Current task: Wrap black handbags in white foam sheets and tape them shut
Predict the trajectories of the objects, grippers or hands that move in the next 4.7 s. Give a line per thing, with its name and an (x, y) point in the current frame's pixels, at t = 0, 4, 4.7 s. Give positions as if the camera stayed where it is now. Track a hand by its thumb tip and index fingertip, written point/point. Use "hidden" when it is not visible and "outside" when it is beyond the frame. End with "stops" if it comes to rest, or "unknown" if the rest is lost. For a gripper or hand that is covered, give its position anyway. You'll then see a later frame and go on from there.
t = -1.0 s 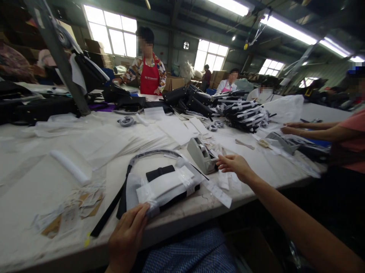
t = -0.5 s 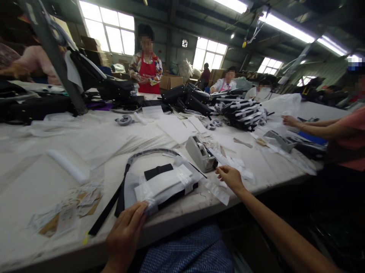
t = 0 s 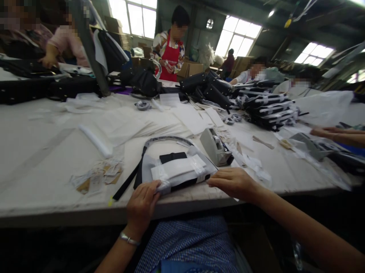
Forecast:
black handbag wrapped in white foam: (174, 170) (173, 172) (174, 155)
left hand: (157, 191)/(160, 183) (145, 168)/(144, 157) (142, 156)/(135, 146)
right hand: (214, 183)/(208, 186) (204, 162)/(204, 155) (206, 147)/(209, 136)

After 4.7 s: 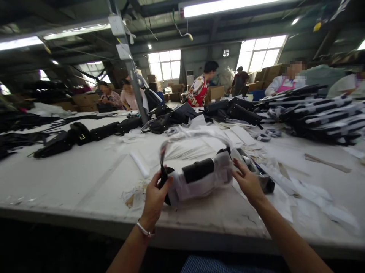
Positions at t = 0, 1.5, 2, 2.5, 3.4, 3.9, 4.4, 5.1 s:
black handbag wrapped in white foam: (198, 177) (189, 178) (202, 175) (206, 172) (204, 176) (203, 177) (192, 189) (195, 188)
coiled strap in white wrapping: (172, 131) (172, 131) (172, 131) (172, 131) (173, 131) (175, 131) (198, 157) (203, 156)
left hand: (171, 177)/(166, 168) (163, 151)/(173, 151) (182, 150)/(180, 156) (183, 160)/(195, 166) (176, 132)/(174, 130) (177, 127)/(176, 132) (200, 140)/(200, 151) (209, 145)/(207, 141)
right hand: (232, 169)/(235, 158) (205, 154)/(197, 152) (224, 191)/(225, 178) (218, 187)/(217, 175) unknown

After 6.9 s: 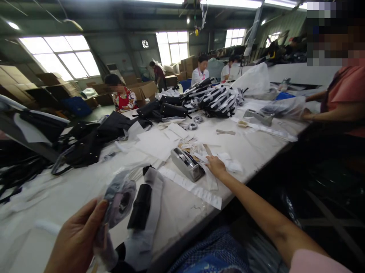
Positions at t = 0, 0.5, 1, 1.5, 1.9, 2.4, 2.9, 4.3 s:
black handbag wrapped in white foam: (140, 216) (139, 211) (145, 206) (145, 205) (143, 210) (144, 209) (142, 215) (144, 221)
coiled strap in white wrapping: (122, 202) (116, 185) (120, 188) (122, 188) (124, 184) (131, 182) (132, 182) (131, 187)
brown and white paper strip: (208, 151) (198, 151) (180, 167) (181, 188) (143, 190) (126, 191) (110, 182) (122, 194)
left hand: (111, 204)/(114, 199) (104, 188)/(110, 182) (111, 187)/(117, 181) (113, 187)/(120, 181) (114, 190)/(125, 183) (120, 192)/(130, 185) (118, 190)/(95, 172) (117, 200)/(124, 195)
right hand: (208, 164)/(207, 160) (203, 156)/(202, 158) (188, 178)/(190, 179) (190, 190)/(188, 192) (154, 193)/(155, 198) (128, 189)/(126, 199) (124, 188)/(128, 193) (124, 193)/(134, 200)

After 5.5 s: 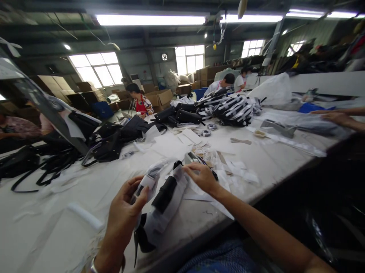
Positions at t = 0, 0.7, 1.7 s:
black handbag wrapped in white foam: (162, 203) (161, 200) (157, 212)
right hand: (186, 169)/(184, 170) (211, 165)/(209, 170) (160, 188)/(160, 192)

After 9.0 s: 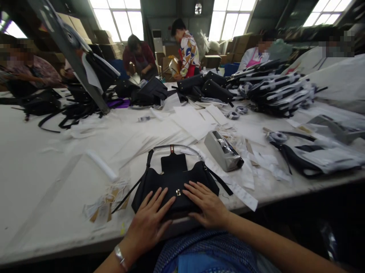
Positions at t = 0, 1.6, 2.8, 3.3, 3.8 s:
black handbag with gold clasp: (176, 190) (160, 185) (173, 185) stops
white foam sheet with cutout: (188, 120) (186, 168) (168, 187) (172, 184) (173, 185)
left hand: (165, 214)/(175, 198) (169, 203)/(181, 195) (172, 211)/(178, 198) (177, 194)/(178, 181) (173, 192)/(176, 179)
right hand: (192, 210)/(182, 191) (186, 196)/(180, 184) (184, 205)/(172, 188) (185, 204)/(172, 185) (185, 199)/(178, 189)

